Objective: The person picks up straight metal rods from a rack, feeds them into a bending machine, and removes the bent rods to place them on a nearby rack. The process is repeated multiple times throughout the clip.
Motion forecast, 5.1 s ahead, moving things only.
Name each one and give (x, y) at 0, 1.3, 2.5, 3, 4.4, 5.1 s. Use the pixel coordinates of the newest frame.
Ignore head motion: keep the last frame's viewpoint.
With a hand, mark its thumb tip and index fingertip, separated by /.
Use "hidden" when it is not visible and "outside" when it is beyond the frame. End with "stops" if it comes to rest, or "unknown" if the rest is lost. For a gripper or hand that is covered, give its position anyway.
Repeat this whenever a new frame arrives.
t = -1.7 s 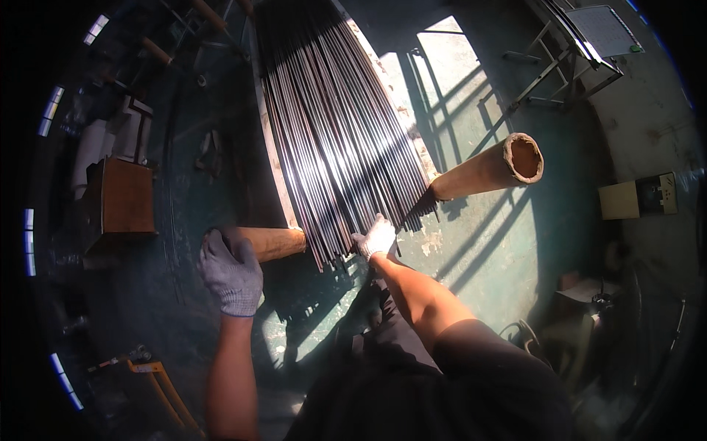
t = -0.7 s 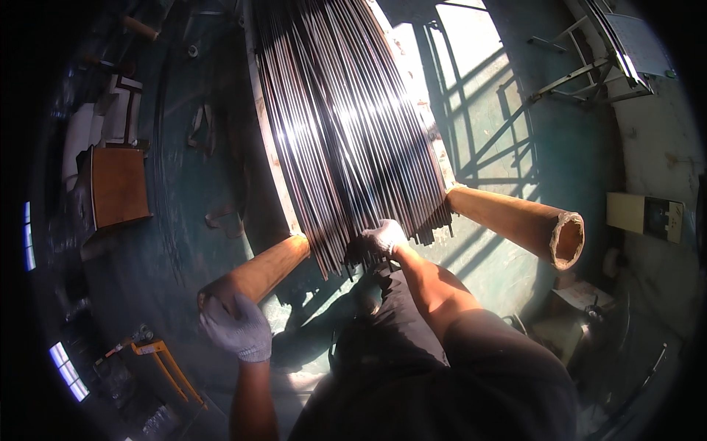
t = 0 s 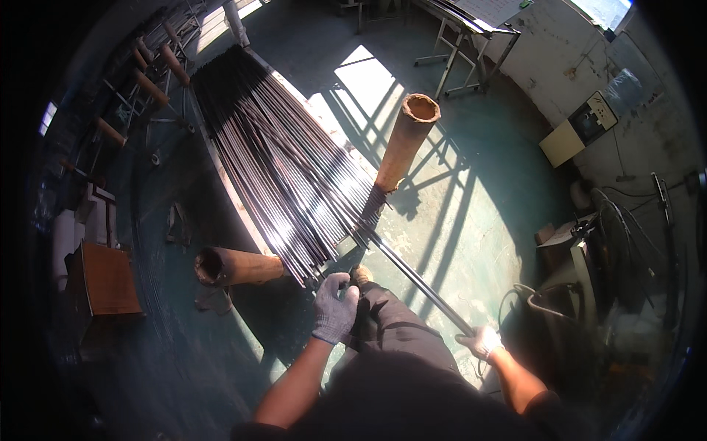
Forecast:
bundle of thin metal rods: (345, 217) (567, 376) (611, 384) (609, 381) (597, 376) (617, 368)
left hand: (348, 287)/(342, 280) (601, 371)/(603, 368) (630, 344)/(632, 340) (639, 323)/(639, 317) (635, 350)/(635, 345) (620, 271)/(620, 265)
right hand: (456, 340)/(470, 346) (592, 416)/(592, 415) (626, 403)/(627, 400) (621, 397)/(621, 395) (616, 401)/(620, 400) (556, 415)/(555, 413)

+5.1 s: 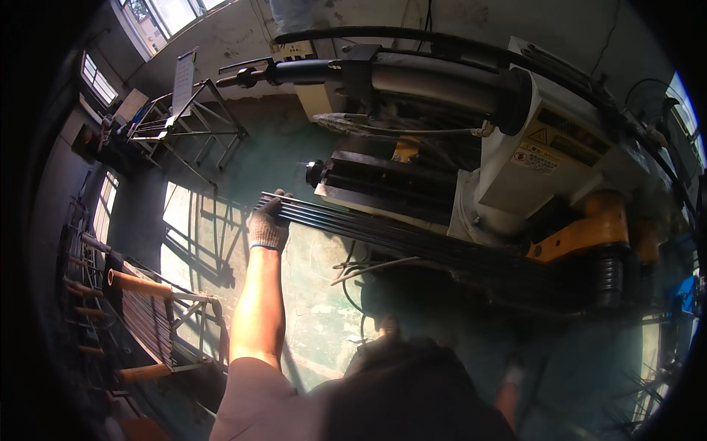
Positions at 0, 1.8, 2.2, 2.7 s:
bundle of thin metal rods: (508, 270) (559, 285) (576, 276) (569, 267)
left hand: (277, 199)/(278, 192) (437, 295)/(437, 279) (439, 270)/(436, 265) (447, 239)/(449, 214)
right hand: (512, 360)/(512, 355) (544, 333)/(545, 331) (618, 306)/(607, 297) (619, 290)/(608, 279)

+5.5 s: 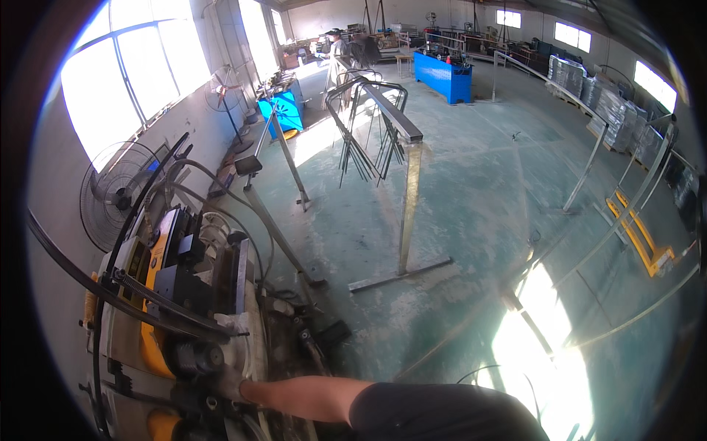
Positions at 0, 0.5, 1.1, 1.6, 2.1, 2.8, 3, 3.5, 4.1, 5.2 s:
bundle of thin metal rods: (210, 380) (220, 394) (229, 402) (232, 407) (372, 330) (418, 134) (398, 127) hidden hidden hidden
right hand: (200, 382)/(196, 377) (216, 388)/(216, 385) (218, 388)/(217, 383) (221, 390)/(221, 386) (355, 303)/(356, 306) (417, 124)/(421, 124) (404, 118)/(405, 116) (418, 230)/(410, 224) (399, 371)/(391, 368) unknown

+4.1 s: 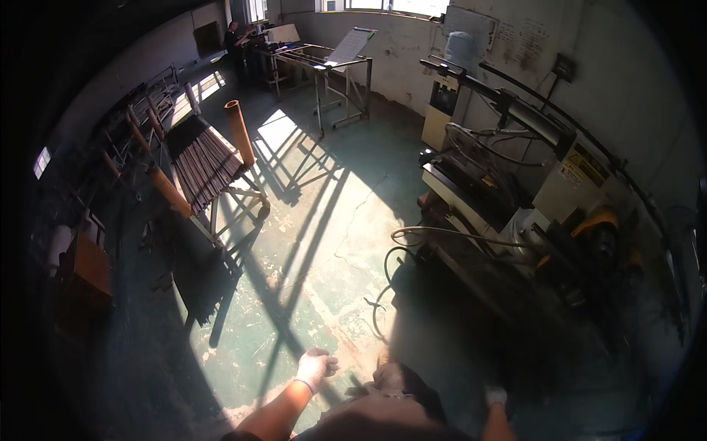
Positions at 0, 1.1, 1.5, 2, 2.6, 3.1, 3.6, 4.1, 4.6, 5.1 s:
bundle of thin metal rods: hidden hidden hidden hidden hidden (195, 164) (208, 164) (211, 177) (261, 176) (400, 203)
left hand: (334, 359)/(331, 353) (160, 182)/(157, 178) (158, 165)/(152, 164) (160, 160)/(158, 159) (159, 161)/(155, 163) (159, 162)/(156, 162) (174, 161)/(172, 160) (213, 185)/(222, 186) (242, 140)/(242, 143) (373, 161)/(373, 157)
right hand: (481, 391)/(484, 389) (258, 204)/(269, 205) (213, 200)/(225, 193) (203, 206)/(216, 195) (208, 202)/(214, 201) (204, 183)/(206, 188) (242, 195)/(250, 201) (266, 245)/(272, 245) (392, 300)/(392, 309) (434, 244)/(442, 246)

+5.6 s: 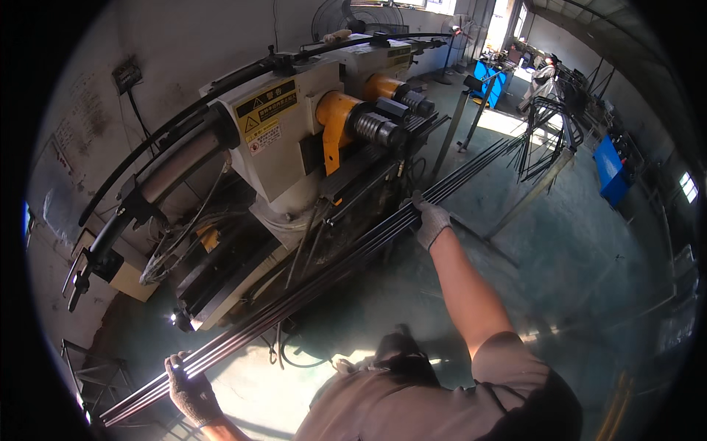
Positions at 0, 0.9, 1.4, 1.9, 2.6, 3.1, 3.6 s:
bundle of thin metal rods: (353, 254) (387, 148) (390, 142) (359, 179) (320, 188) (277, 214) (268, 220)
left hand: (187, 369)/(176, 357) (272, 241)/(262, 238) (240, 267)/(235, 259) (257, 245)/(255, 241) (219, 296)/(223, 283) (170, 353)/(165, 346) (171, 347)/(162, 346)
right hand: (419, 191)/(413, 197) (397, 132)/(389, 137) (396, 135)/(389, 140) (410, 147)/(401, 146) (419, 229)/(416, 232) (427, 270)/(426, 268) (418, 262)/(414, 260)

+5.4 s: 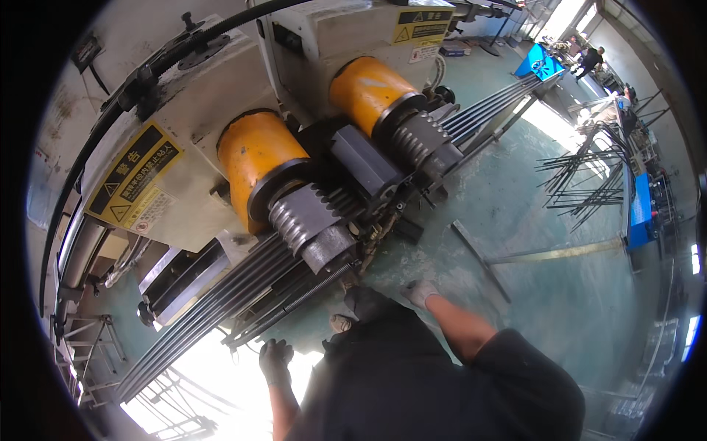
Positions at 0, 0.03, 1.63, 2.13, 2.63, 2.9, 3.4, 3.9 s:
bundle of thin metal rods: (353, 204) (353, 204) (353, 204) (381, 200) (383, 196) (390, 192) (387, 195) (381, 192)
left hand: (273, 341)/(277, 341) (278, 340)/(283, 340) (162, 153)/(143, 138) unknown
right hand: (403, 288)/(407, 287) (408, 294)/(412, 293) (401, 228)/(396, 212) (377, 176)/(367, 169) (378, 177)/(367, 165) (392, 160)/(377, 152) (376, 156)/(366, 150) (375, 159)/(365, 156)

